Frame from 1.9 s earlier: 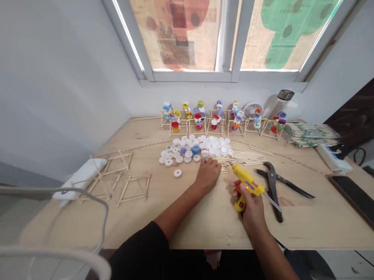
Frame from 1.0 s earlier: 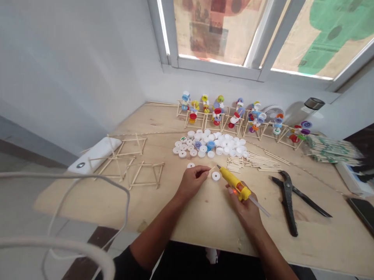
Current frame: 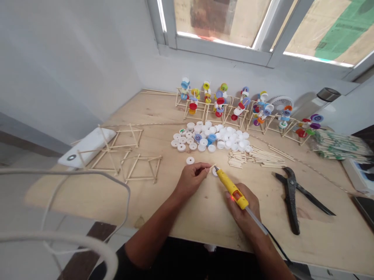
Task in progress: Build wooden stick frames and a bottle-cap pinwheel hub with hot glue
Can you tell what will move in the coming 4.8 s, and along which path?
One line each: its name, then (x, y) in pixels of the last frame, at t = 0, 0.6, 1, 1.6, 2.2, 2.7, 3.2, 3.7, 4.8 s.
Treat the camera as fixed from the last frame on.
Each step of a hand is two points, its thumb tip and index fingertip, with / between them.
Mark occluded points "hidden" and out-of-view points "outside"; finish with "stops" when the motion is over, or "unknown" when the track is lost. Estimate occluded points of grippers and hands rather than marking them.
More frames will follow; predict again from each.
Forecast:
yellow hot glue gun: (232, 188) (231, 188) (231, 189) (231, 188) (245, 181) (250, 179) (249, 179) stops
right hand: (229, 194)/(230, 196) (229, 195)/(228, 194) (228, 194)/(230, 196) (228, 194)/(230, 196) (238, 187)/(236, 189) (245, 183)/(240, 184) (243, 183)/(238, 187) stops

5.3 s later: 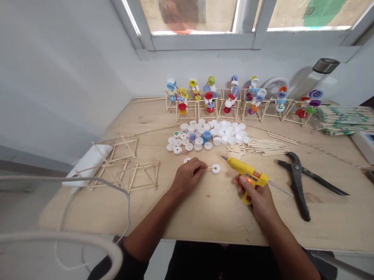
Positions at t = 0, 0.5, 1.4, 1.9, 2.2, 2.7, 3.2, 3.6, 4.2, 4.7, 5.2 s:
yellow hot glue gun: (247, 173) (246, 173) (246, 172) (245, 172) (238, 166) (228, 163) (226, 163) (226, 163) (242, 167) (251, 175) (253, 176)
left hand: (204, 170)/(207, 171) (204, 169)/(208, 171) (203, 170)/(208, 170) (206, 176)/(212, 171) (208, 174)/(212, 170) (208, 176)/(214, 170) (209, 175)/(215, 170) (209, 176)/(216, 170) (201, 173)/(207, 167) (202, 173)/(208, 170) (198, 173)/(204, 167)
right hand: (240, 177)/(235, 182) (239, 177)/(236, 182) (239, 177)/(236, 181) (238, 178)/(237, 178) (231, 172)/(227, 169) (222, 169)/(219, 166) (221, 169)/(218, 168) (220, 170)/(218, 167) (236, 172)/(230, 171) (246, 181)/(240, 180) (247, 182)/(242, 181)

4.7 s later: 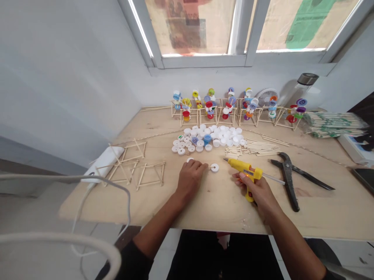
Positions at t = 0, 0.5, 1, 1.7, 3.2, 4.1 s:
yellow hot glue gun: (244, 170) (246, 170) (248, 169) (250, 170) (262, 170) (231, 171)
short wooden stick: (210, 167) (204, 167) hidden hidden (202, 164) hidden
left hand: (202, 170)/(208, 167) (198, 170)/(204, 165) (207, 176)/(211, 167) (204, 174)/(209, 165) (227, 163)/(229, 166) (209, 160)/(208, 159)
right hand: (239, 173)/(236, 175) (240, 174)/(237, 176) (243, 172)/(239, 174) (245, 173)/(240, 176) (256, 172)/(251, 172) (226, 177)/(226, 177)

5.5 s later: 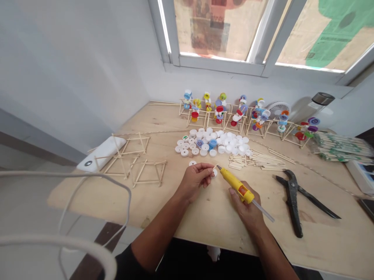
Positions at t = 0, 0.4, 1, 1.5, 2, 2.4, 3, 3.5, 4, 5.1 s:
yellow hot glue gun: (236, 185) (237, 185) (236, 185) (237, 185) (237, 185) (237, 185) (240, 183) (267, 194) (295, 201) (306, 207)
short wooden stick: (214, 167) (215, 167) (215, 168) (215, 167) (214, 167) (215, 167) (213, 168) (213, 176) (214, 183) (220, 191)
left hand: (215, 170)/(213, 168) (215, 171)/(213, 169) (215, 172)/(214, 169) (215, 171)/(214, 169) (215, 171)/(214, 169) (215, 172)/(214, 169) (213, 172)/(212, 169) (215, 181)/(212, 177) (215, 187)/(213, 181) (223, 194)/(217, 190)
right hand: (231, 191)/(234, 195) (232, 190)/(235, 195) (232, 191)/(235, 196) (233, 190)/(235, 196) (231, 190)/(235, 196) (232, 190)/(236, 195) (234, 188)/(236, 192) (264, 199)/(263, 190) (297, 209)/(294, 197) (280, 211)/(273, 204)

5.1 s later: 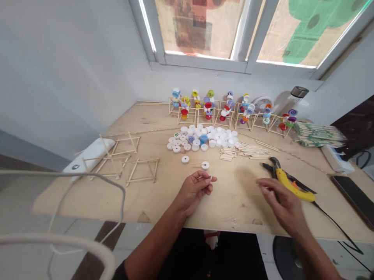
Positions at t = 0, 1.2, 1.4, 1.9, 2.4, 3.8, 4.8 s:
short wooden stick: (198, 166) hidden hidden hidden hidden hidden (201, 175)
short wooden stick: (210, 179) (211, 163) (210, 164) (210, 165) (210, 165) (210, 165) (208, 161)
left hand: (213, 181)/(208, 178) (199, 163)/(202, 166) (198, 163)/(201, 165) (198, 163)/(201, 165) (199, 162)/(201, 165) (199, 164)/(201, 166) (199, 170)/(206, 165)
right hand: (263, 189)/(258, 185) (213, 164)/(212, 166) (213, 165)/(211, 166) (212, 165)/(210, 166) (212, 165)/(209, 166) (212, 166)/(210, 167) (212, 176)/(209, 164)

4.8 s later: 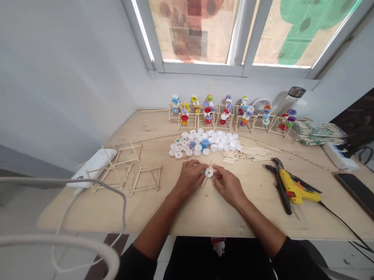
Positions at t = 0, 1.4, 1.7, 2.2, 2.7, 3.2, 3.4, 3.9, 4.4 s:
left hand: (202, 175)/(209, 169) (189, 167)/(188, 162) (191, 168)/(190, 162) (194, 166)/(197, 162) (203, 172)/(206, 172) (202, 172)/(207, 168) stops
right hand: (216, 180)/(212, 168) (231, 169)/(227, 167) (231, 173)/(228, 172) (233, 172)/(230, 170) (233, 173)/(230, 172) (233, 172)/(229, 172) (233, 172)/(229, 172) (232, 169)/(228, 165) (229, 164)/(227, 165)

